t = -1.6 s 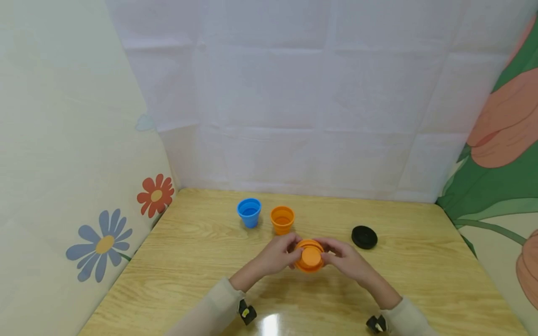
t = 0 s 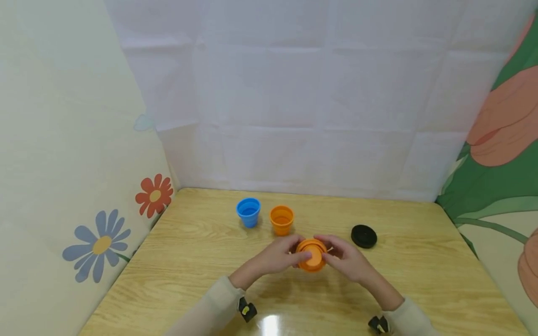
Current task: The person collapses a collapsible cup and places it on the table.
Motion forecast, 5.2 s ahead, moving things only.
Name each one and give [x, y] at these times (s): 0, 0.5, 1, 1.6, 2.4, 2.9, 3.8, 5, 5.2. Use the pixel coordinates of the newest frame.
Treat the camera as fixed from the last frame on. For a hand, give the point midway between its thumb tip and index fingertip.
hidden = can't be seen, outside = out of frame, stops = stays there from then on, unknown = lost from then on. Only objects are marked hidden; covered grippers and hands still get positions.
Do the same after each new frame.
left hand: [294, 249] [293, 250] [290, 241] [286, 239] [290, 246] [290, 250] [289, 245] [293, 251] [293, 254]

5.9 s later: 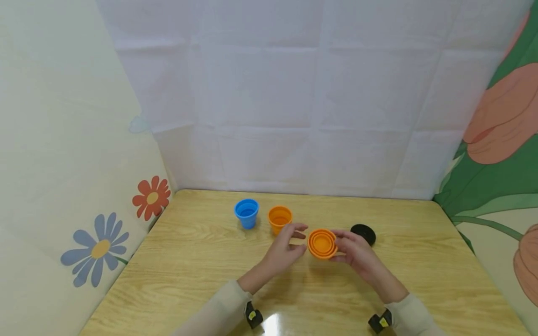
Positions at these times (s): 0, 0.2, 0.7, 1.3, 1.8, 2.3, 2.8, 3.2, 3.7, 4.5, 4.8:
orange collapsible cup: [322, 244] [324, 240] [325, 233] [325, 228] stops
left hand: [290, 235] [293, 232] [299, 227] [298, 223] [297, 224] [300, 219] [282, 214] [265, 218] [259, 222] [264, 219] [266, 219]
right hand: [312, 235] [314, 232] [316, 224] [315, 221] [314, 218] [314, 214] [296, 206] [279, 211] [267, 221] [272, 219] [275, 219]

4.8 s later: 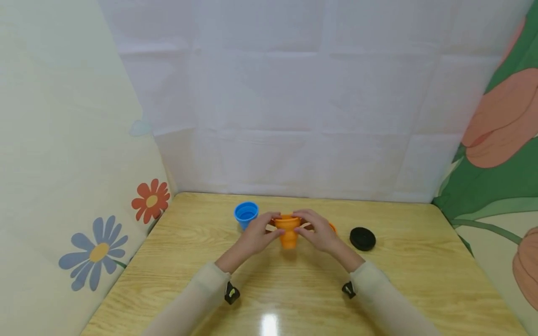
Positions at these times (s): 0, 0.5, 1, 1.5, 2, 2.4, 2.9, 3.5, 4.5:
orange collapsible cup: [288, 231] [296, 237] [298, 252] [303, 253] [303, 254] [310, 260] [309, 260] [309, 267] [307, 264]
left hand: [266, 222] [275, 227] [274, 241] [279, 247] [280, 245] [286, 249] stops
right hand: [275, 222] [284, 227] [284, 239] [290, 242] [293, 246] [294, 248] [295, 245] [293, 253] [295, 247]

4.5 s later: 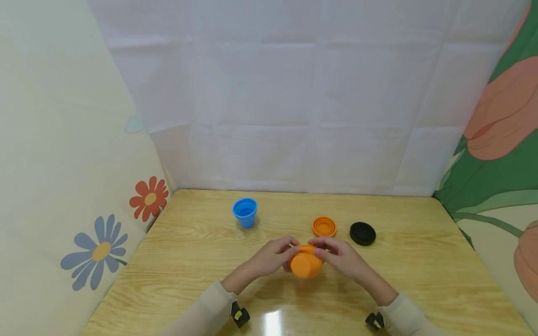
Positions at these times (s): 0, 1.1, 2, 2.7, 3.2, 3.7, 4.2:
left hand: [282, 248] [282, 246] [282, 253] [282, 244] [284, 247] [286, 253] [284, 258]
right hand: [294, 244] [293, 244] [290, 250] [294, 244] [295, 246] [291, 253] [289, 256]

